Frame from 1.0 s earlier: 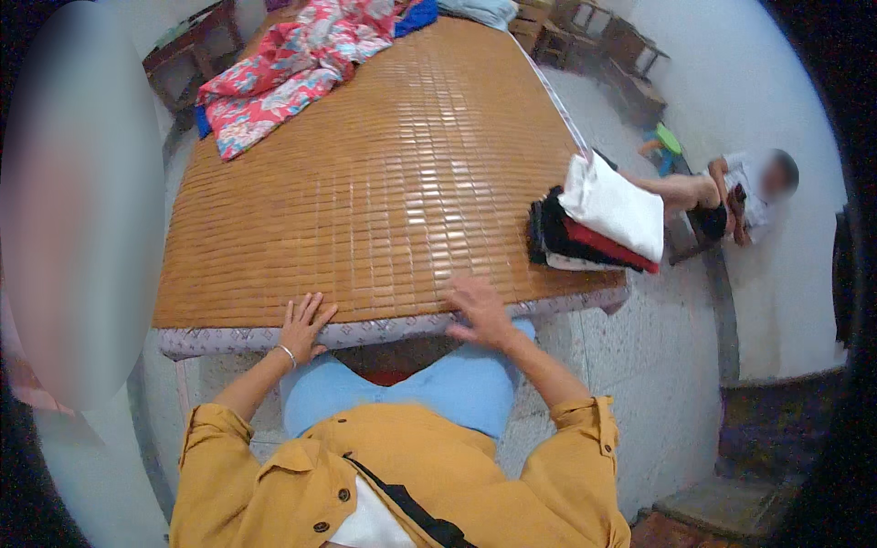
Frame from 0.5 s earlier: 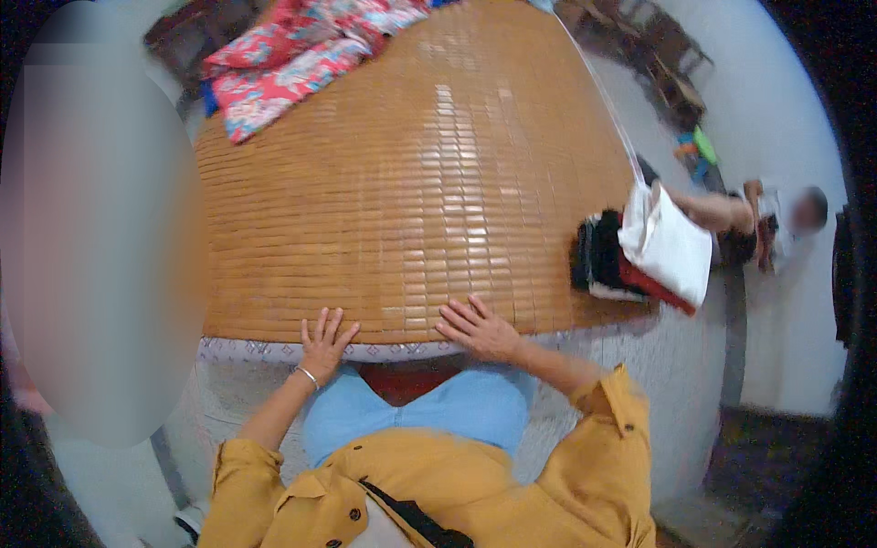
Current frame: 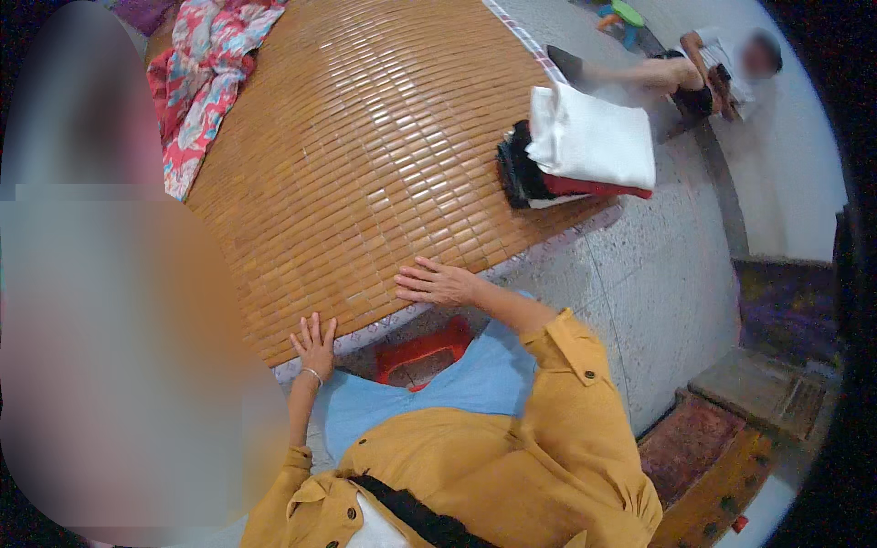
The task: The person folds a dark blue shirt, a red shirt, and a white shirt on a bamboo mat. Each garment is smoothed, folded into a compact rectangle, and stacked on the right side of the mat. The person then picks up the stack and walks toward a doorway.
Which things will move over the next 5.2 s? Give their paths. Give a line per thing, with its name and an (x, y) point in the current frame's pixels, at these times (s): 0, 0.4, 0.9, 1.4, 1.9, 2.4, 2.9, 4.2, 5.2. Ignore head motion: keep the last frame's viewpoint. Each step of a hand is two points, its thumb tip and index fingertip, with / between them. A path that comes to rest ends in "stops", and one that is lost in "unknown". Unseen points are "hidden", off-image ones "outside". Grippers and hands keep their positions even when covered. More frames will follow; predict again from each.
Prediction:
stack of folded clothes: (578, 151) (578, 151) (578, 151) (580, 146) (555, 162) (527, 178) (530, 172) (753, 44) hidden
left hand: (326, 351)/(332, 322) (354, 356)/(357, 327) (548, 213)/(559, 180) (545, 186)/(569, 170) (597, 109)/(584, 101) (537, 112)/(526, 127) (534, 108)/(526, 122) outside unknown
right hand: (427, 298)/(401, 290) (457, 297)/(453, 284) (610, 194)/(604, 198) (616, 177)/(609, 185) (565, 225)/(558, 217) (560, 210)/(541, 206) (561, 200)/(543, 195) unknown

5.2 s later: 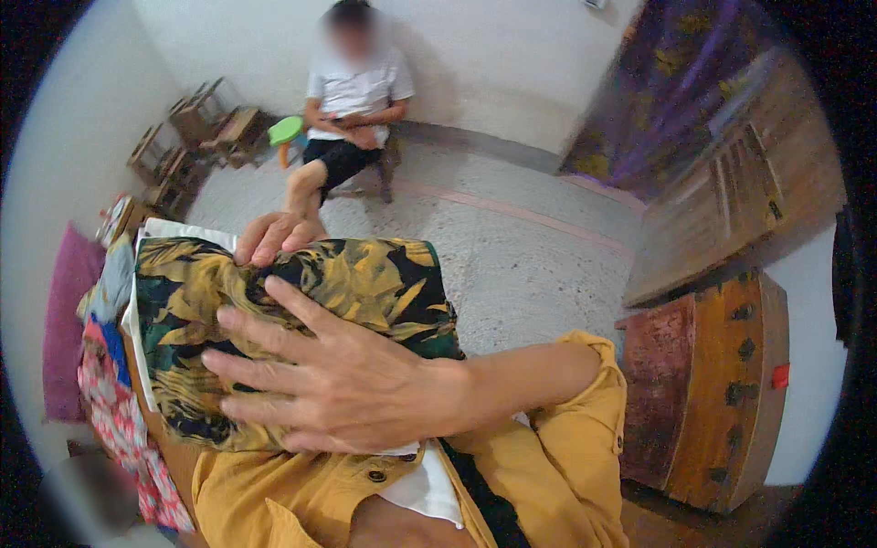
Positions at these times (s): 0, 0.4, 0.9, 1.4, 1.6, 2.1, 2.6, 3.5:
stack of folded clothes: (295, 329) (479, 110) (615, 120) (669, 121) (671, 104) (687, 90) (701, 104) (731, 195)
purple floral door curtain: (665, 89) (665, 89) (665, 89) (665, 89) (665, 89) (665, 89) (665, 89) (757, 177)
left hand: (244, 259)/(234, 265) (464, 63)/(473, 51) (623, 87)/(630, 86) (655, 86)/(660, 87) (656, 77)/(657, 74) (678, 71)/(681, 72) (691, 81)/(699, 90) (743, 149)/(748, 142)
right hand: (294, 449)/(236, 413) (405, 184)/(389, 119) (575, 149)/(579, 108) (674, 135)/(664, 108) (677, 114)/(669, 92) (713, 107)/(712, 100) (701, 119)/(699, 116) (749, 189)/(745, 185)

